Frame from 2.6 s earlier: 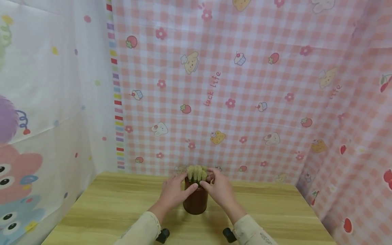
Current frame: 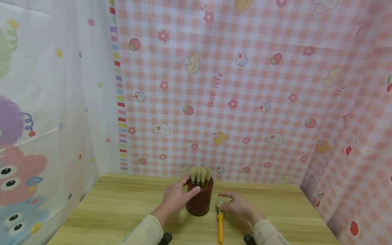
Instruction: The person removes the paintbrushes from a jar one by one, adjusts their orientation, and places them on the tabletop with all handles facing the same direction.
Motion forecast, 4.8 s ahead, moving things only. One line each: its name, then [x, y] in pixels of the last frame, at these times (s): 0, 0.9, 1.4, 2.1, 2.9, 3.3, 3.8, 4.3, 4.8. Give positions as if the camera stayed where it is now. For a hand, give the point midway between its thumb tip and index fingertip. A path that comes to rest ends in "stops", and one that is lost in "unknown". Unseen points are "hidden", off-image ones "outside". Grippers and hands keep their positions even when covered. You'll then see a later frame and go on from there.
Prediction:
yellow-handled paintbrush: hidden hidden hidden hidden hidden hidden hidden [208, 176] [219, 162]
right hand: [217, 197] [217, 200] [217, 200] [216, 199] [211, 170] [205, 170] [201, 169] [208, 161] [226, 145]

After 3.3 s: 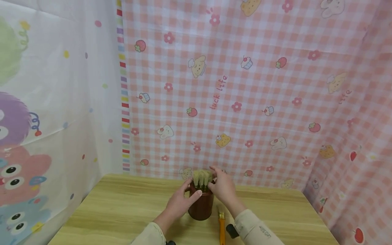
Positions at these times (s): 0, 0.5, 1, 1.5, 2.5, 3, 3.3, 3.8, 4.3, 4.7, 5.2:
yellow-handled paintbrush: hidden hidden [213, 180] [223, 165] [234, 222] stops
right hand: [208, 172] [204, 172] [211, 164] [229, 148] [232, 200] [229, 203] stops

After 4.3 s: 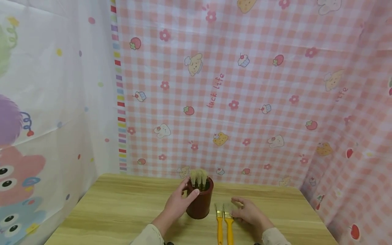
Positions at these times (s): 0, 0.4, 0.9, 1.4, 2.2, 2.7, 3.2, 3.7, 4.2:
right hand: [228, 202] [228, 202] [228, 202] [228, 201] [228, 175] [210, 176] [205, 174] [203, 174] [201, 173]

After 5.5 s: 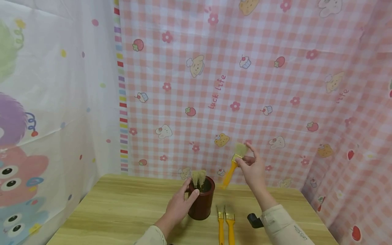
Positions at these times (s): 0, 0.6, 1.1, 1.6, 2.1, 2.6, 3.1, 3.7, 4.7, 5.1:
yellow-handled paintbrush: [234, 165] [257, 217] [252, 223] [244, 224] [241, 224] stops
right hand: [237, 150] [250, 194] [245, 201] [239, 204] [237, 206] [236, 206] [236, 205] [211, 174] [201, 172] [198, 173]

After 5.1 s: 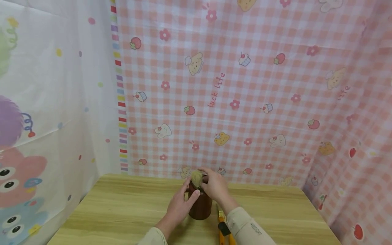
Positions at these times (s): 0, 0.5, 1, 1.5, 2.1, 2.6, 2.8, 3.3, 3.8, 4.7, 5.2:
narrow yellow-handled paintbrush: hidden hidden [210, 166] [243, 168] [258, 219] [252, 225] stops
right hand: [198, 173] [198, 172] [214, 152] [246, 153] [251, 195] [246, 205] stops

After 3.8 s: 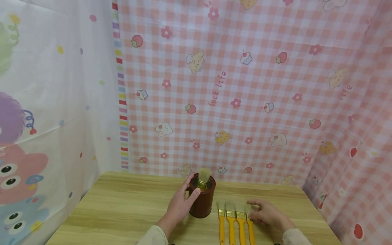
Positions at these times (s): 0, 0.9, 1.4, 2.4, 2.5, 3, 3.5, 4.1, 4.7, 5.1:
right hand: [244, 205] [245, 204] [244, 204] [245, 203] [245, 202] [233, 176] [207, 172] [201, 172] stops

